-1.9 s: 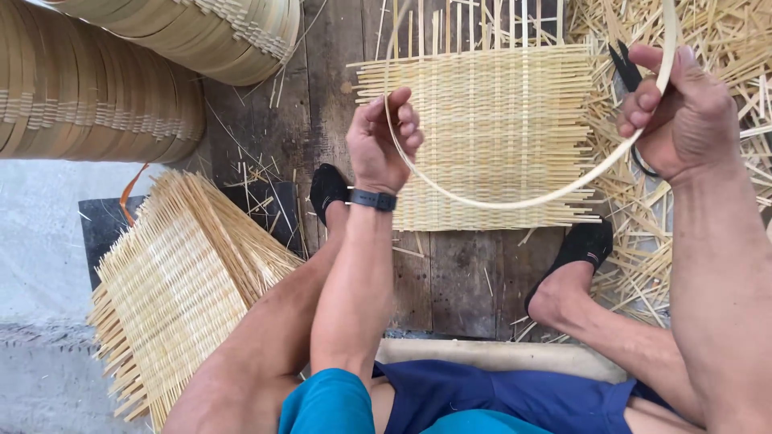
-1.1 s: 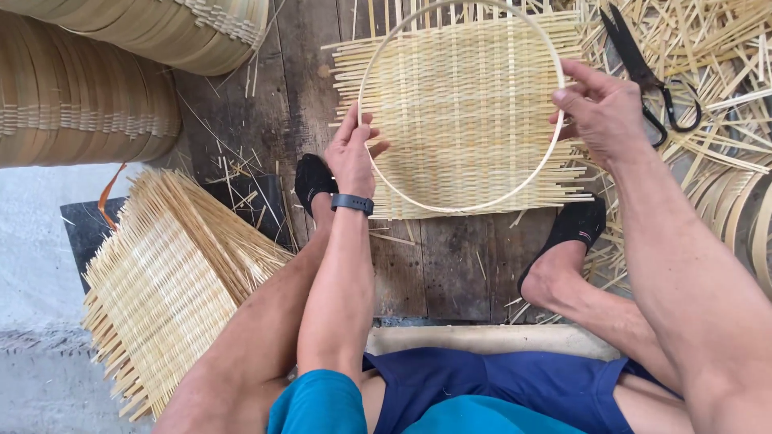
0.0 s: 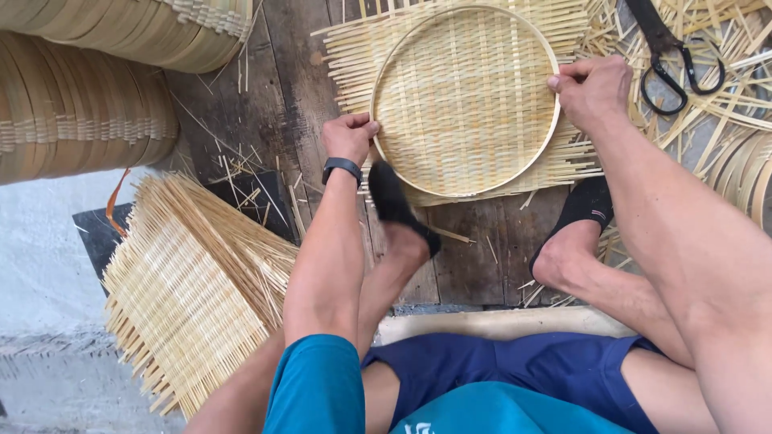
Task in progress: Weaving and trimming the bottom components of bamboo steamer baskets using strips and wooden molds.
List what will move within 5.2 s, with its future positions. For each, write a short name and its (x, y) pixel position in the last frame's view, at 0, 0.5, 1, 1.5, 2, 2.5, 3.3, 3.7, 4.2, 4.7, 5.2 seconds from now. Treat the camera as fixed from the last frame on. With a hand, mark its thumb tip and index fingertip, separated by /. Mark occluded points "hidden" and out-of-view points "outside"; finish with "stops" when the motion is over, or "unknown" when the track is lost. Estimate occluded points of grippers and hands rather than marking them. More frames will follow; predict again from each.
thin bamboo hoop: (466, 101) (465, 106) (462, 91) (465, 89) (468, 98) (461, 113) (453, 87) (445, 105) (466, 41) (473, 121) (471, 107)
woven bamboo mat: (466, 101) (466, 101) (461, 74) (464, 66) (468, 89) (461, 107) (453, 87) (445, 105) (466, 41) (473, 121) (471, 107)
large black scissors: (662, 42) (662, 42) (662, 42) (662, 42) (662, 42) (662, 42) (662, 42) (662, 42) (662, 42) (662, 42) (614, 74)
left hand: (375, 122)/(369, 114) (375, 124)/(368, 117) (400, 42)/(382, 26) outside outside/(434, 18) (430, 3)/(420, 28) (328, 60)/(345, 76) (360, 93)/(358, 98) (304, 75)/(326, 63) (403, 106)/(373, 72) (481, 157)/(499, 55)
right hand: (552, 78)/(561, 68) (551, 82)/(561, 72) (445, 156)/(453, 83) (428, 141)/(424, 102) outside/(461, 3) outside/(505, 46) outside (540, 106)/(544, 102) (611, 36)/(586, 61) (607, 91)/(609, 87) (610, 135)/(631, 115)

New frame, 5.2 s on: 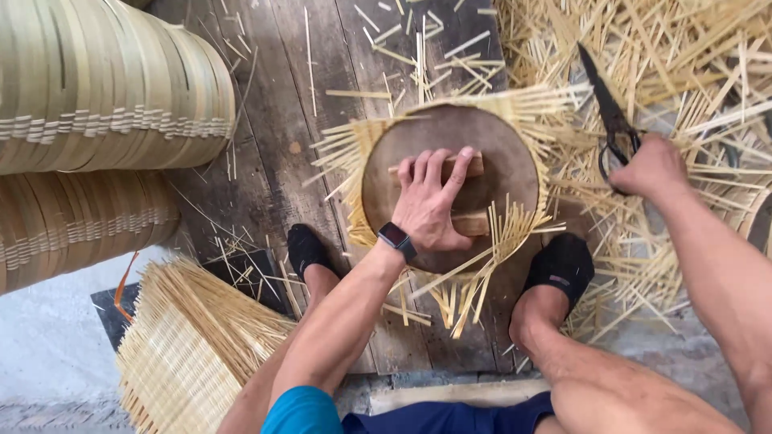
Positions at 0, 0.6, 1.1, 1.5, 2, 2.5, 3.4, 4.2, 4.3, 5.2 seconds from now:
large black scissors: (613, 121) (505, 191) (575, 173) (570, 143) (563, 149) (560, 135) (568, 132) (536, 130) (548, 132) (520, 123)
left hand: (466, 239)/(467, 147) (476, 207)/(409, 167) (496, 201)/(437, 146) (495, 209)/(440, 148) (484, 229)/(462, 151) (472, 239)/(476, 163) (451, 230)/(481, 200) (446, 237)/(470, 227) (451, 247)/(462, 224) (492, 204)/(430, 160)
right hand: (620, 177)/(643, 152) (500, 209)/(505, 232) (567, 192)/(613, 182) (581, 162)/(616, 159) (572, 156)/(606, 152) (570, 149)/(606, 133) (585, 144)/(615, 144) (548, 143)/(576, 125) (570, 150)/(592, 142) (560, 146)/(576, 133)

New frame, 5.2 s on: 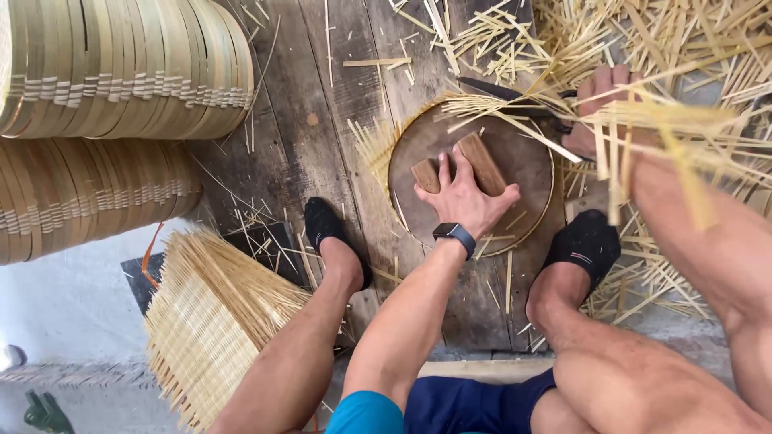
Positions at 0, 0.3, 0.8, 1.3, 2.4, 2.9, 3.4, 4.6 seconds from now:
large black scissors: (549, 107) (582, 112) (588, 115) (587, 115) (561, 109) (661, 65) (742, 157) (645, 88)
left hand: (516, 192)/(452, 145) (510, 205)/(466, 143) (497, 226)/(484, 153) (482, 219)/(494, 163) (466, 225)/(497, 205) (457, 230)/(488, 221) (509, 207)/(494, 179) (493, 102)/(478, 100)
right hand: (592, 131)/(610, 117) (577, 126)/(591, 115) (608, 131)/(645, 122) (615, 128)/(650, 128) (602, 122)/(627, 105) (676, 148)/(702, 122) (716, 202)/(753, 192) (555, 178)/(564, 179)

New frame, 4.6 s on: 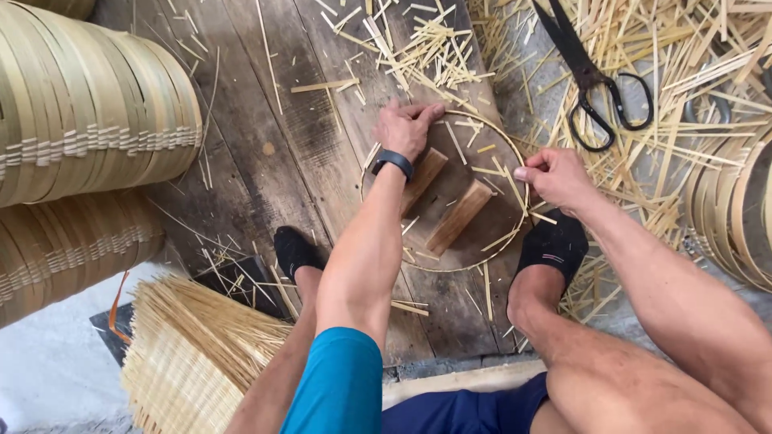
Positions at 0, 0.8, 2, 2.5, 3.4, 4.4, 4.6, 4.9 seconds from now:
thin bamboo hoop: (445, 190) (438, 201) (438, 186) (388, 181) (350, 194) hidden hidden hidden
woven bamboo mat: hidden hidden hidden (380, 182) (349, 194) hidden hidden hidden
round wooden mold: (445, 190) (444, 197) (441, 177) (415, 176) (513, 217) (469, 181) (464, 186) (439, 179)
woven bamboo mat: (187, 380) (187, 380) (187, 380) (187, 380) (187, 380) (187, 380) (192, 411) (194, 405)
left hand: (442, 109)/(428, 108) (361, 185)/(357, 186) (419, 252)/(415, 244) (374, 260)/(347, 219) (305, 250)/(320, 226) (253, 328)/(210, 320) (253, 361)/(211, 376) (237, 366)/(209, 377)
right hand: (515, 174)/(524, 174) (510, 206)/(529, 194) (509, 208)/(513, 204) (407, 228)/(417, 191) (564, 216)/(540, 205) (523, 186)/(514, 170) (563, 184)/(519, 178) (490, 233)/(484, 235)

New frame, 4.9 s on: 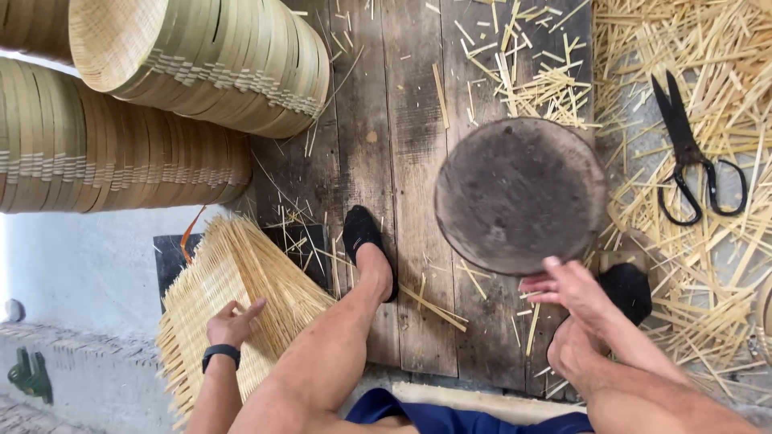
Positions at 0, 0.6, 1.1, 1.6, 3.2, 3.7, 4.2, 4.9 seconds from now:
round wooden mold: (520, 197) (490, 179) hidden hidden hidden hidden hidden hidden
woven bamboo mat: (215, 319) (336, 196) (513, 173) (511, 177) (506, 185) stops
thin bamboo hoop: hidden hidden hidden hidden hidden hidden (565, 96) (510, 155)
left hand: (263, 302)/(230, 304) (350, 265)/(339, 222) (496, 239)/(484, 214) (446, 208)/(422, 187) (495, 272)/(520, 202) (580, 244)/(583, 169) (370, 138)/(396, 134) (374, 144)/(385, 166)
right hand: (552, 258)/(541, 261) (576, 226)/(557, 231) (579, 192)/(584, 176) (576, 195)/(585, 184) unknown

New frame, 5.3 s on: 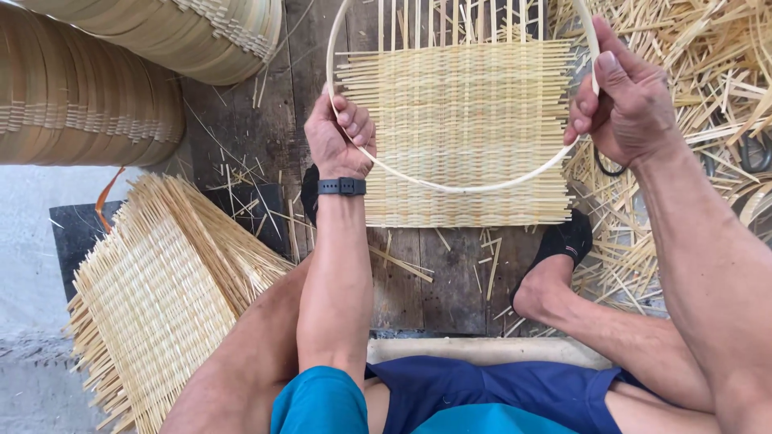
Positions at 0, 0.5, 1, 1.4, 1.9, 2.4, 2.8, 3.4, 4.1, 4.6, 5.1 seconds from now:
woven bamboo mat: (461, 136) (461, 136) (461, 136) (461, 136) (461, 136) (461, 136) (474, 117) (464, 127) (466, 138) (450, 135) (447, 131)
thin bamboo hoop: (463, 66) (461, 126) (464, 134) (467, 136) (466, 128) (462, 137) (474, 131) (463, 131) (466, 140) (450, 135) (447, 131)
left hand: (321, 86)/(336, 105) (378, 143)/(370, 126) (383, 149)/(376, 139) (387, 149)/(380, 139) (384, 149)/(379, 142) (390, 129)/(380, 117) (458, 37)/(458, 33) (455, 36)/(445, 50) (416, 56)/(409, 71) (360, 81)/(368, 85) (362, 132)/(361, 142)
right hand: (604, 55)/(593, 24) (541, 119)/(548, 106) (544, 134)/(552, 124) (544, 132)/(552, 123) (542, 131)/(550, 125) (493, 150)/(513, 109) (432, 194)/(430, 159) (467, 45)/(469, 45) (512, 57)/(512, 94) (564, 61)/(570, 75) (550, 142)/(556, 142)

